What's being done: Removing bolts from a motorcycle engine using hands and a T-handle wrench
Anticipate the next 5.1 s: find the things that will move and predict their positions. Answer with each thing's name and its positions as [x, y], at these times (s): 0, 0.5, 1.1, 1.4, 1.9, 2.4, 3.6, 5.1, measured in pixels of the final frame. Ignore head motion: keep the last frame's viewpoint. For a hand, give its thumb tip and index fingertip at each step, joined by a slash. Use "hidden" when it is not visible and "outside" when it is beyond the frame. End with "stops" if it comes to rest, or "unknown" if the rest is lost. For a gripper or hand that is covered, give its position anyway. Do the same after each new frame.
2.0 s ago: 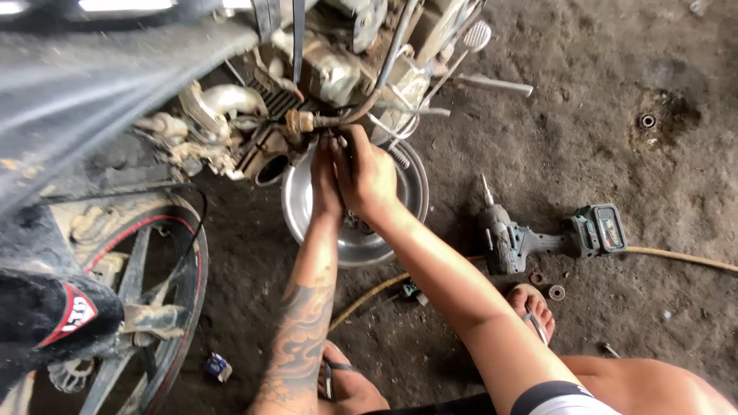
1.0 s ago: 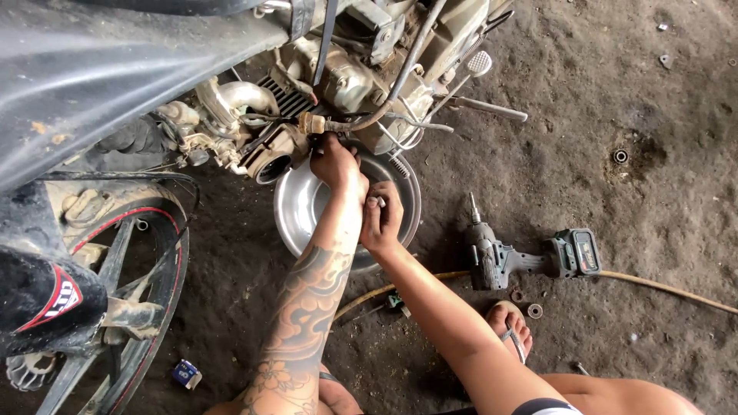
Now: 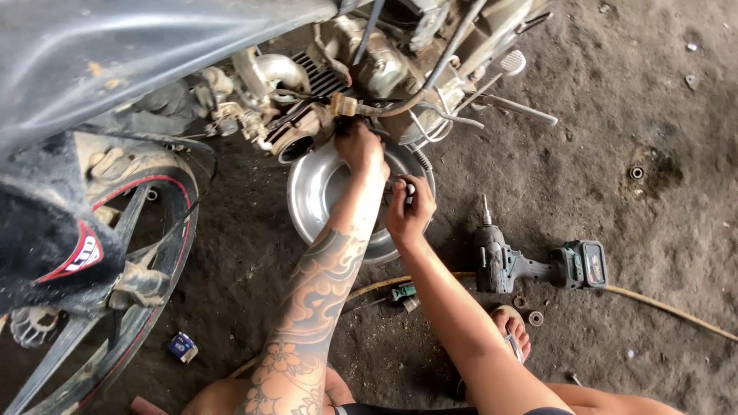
left hand: [359, 115]/[354, 121] [355, 115]/[350, 125] [364, 120]/[355, 132] [362, 117]/[354, 129] [366, 119]/[351, 139] [358, 108]/[346, 120] [361, 115]/[350, 128] [350, 110]/[349, 114]

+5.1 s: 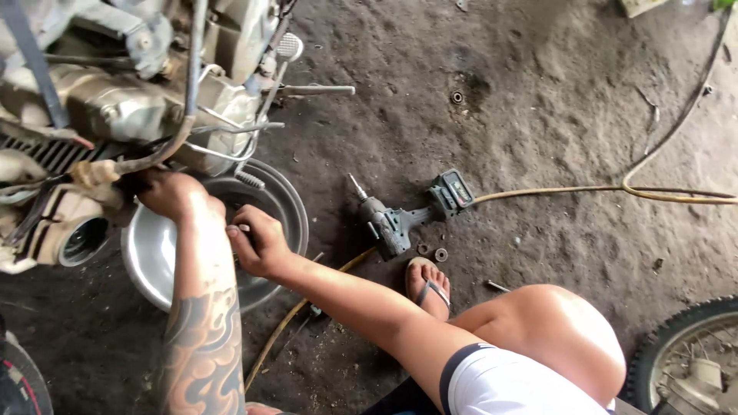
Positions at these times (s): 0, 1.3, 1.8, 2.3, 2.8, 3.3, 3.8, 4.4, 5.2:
left hand: [147, 163]/[152, 166] [152, 164]/[158, 179] [143, 168]/[147, 184] [150, 170]/[154, 166] [178, 187]/[173, 186] [149, 168]/[150, 172] [145, 178]/[150, 177] [146, 179]/[149, 180] [147, 177]/[150, 173]
right hand: [230, 226]/[232, 231] [232, 226]/[233, 230] [234, 225]/[233, 229] [231, 232]/[234, 227] [221, 237]/[223, 233] [223, 237]/[224, 232] [219, 234]/[221, 229] stops

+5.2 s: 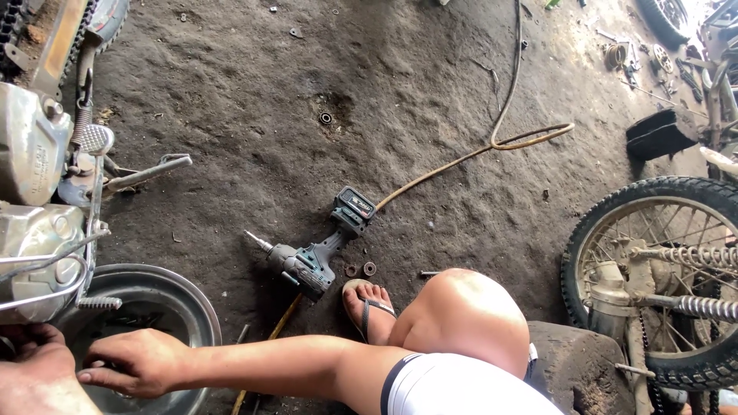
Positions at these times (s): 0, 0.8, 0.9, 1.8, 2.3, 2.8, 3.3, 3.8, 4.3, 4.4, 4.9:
right hand: [85, 379]/[93, 369] [84, 383]/[96, 372] [85, 384]/[96, 372] [90, 387]/[82, 384] [93, 375]/[95, 375] [68, 374]/[83, 376] [68, 363]/[95, 361] [83, 380]/[76, 368] [88, 380]/[83, 369] [83, 381]/[77, 369] [85, 383]/[73, 373]

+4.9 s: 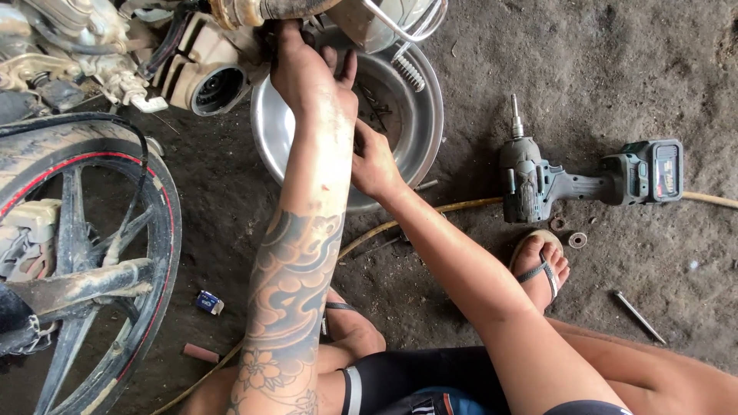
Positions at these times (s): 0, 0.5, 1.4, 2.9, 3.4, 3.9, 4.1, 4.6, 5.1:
left hand: [293, 21]/[303, 26] [292, 26]/[309, 27] [289, 26]/[305, 29] [297, 34]/[309, 30] [293, 27]/[311, 31] [294, 31]/[301, 25] [292, 36]/[301, 24] [291, 28]/[306, 25] [293, 25]/[302, 19]
right hand: [340, 141]/[335, 123] [339, 146]/[340, 141] [346, 144]/[346, 139] [344, 152]/[346, 144] [344, 151]/[348, 143] [343, 153]/[348, 143] [343, 151]/[348, 142] [346, 152]/[352, 142] [348, 152]/[356, 142]

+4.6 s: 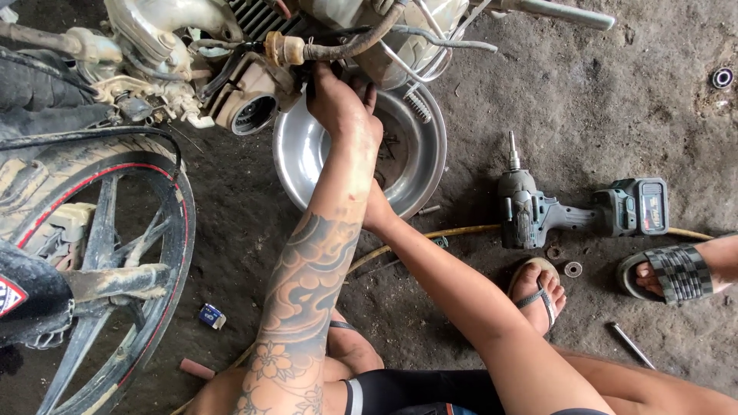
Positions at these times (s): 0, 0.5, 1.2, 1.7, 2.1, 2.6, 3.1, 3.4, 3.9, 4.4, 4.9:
metal T-handle wrench: hidden hidden hidden hidden hidden hidden [175, 176] [220, 301] [405, 192] [401, 156] [385, 152]
left hand: [318, 67]/[329, 66] [319, 65]/[326, 61] [331, 108]/[340, 107] [277, 104]/[269, 105] [276, 67]/[273, 72] [264, 84]/[261, 86] [183, 176]/[185, 176] [147, 309]/[160, 302] [305, 125]/[326, 134] [346, 93]/[367, 80] [332, 96]/[346, 109]
right hand: [355, 175]/[360, 167] [357, 175]/[364, 167] [362, 169]/[370, 163] [402, 155]/[420, 132] [452, 192]/[464, 162] [455, 196]/[457, 164] [344, 204]/[341, 185] [298, 298]/[285, 226] [470, 277]/[486, 206] [441, 204]/[423, 174] [431, 208]/[412, 180]

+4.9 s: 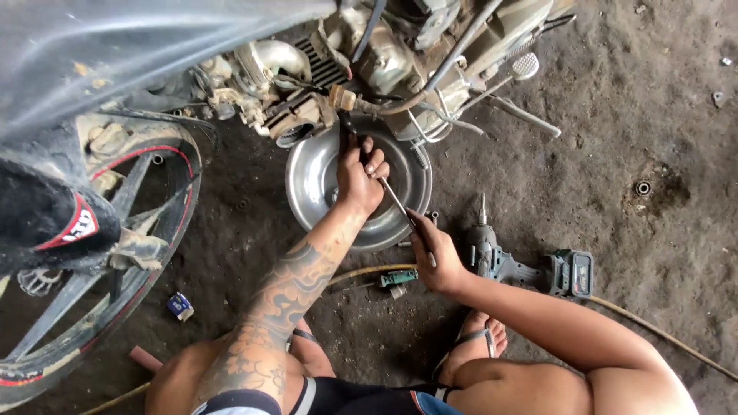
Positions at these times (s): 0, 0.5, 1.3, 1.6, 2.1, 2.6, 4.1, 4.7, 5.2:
left hand: [354, 135]/[363, 148] [361, 137]/[363, 150] [359, 133]/[360, 138] [409, 207]/[395, 186] [425, 294]/[403, 294] [394, 198]/[401, 204] [375, 162]/[392, 170] [369, 155]/[386, 157] [362, 148]/[381, 145]
right hand: [413, 234]/[404, 210] [415, 238]/[406, 214] [418, 236]/[411, 209] [416, 243]/[404, 228] [418, 254]/[423, 235] [425, 244]/[421, 228] [423, 301]/[414, 263] [448, 274]/[456, 231] [421, 296]/[407, 269]

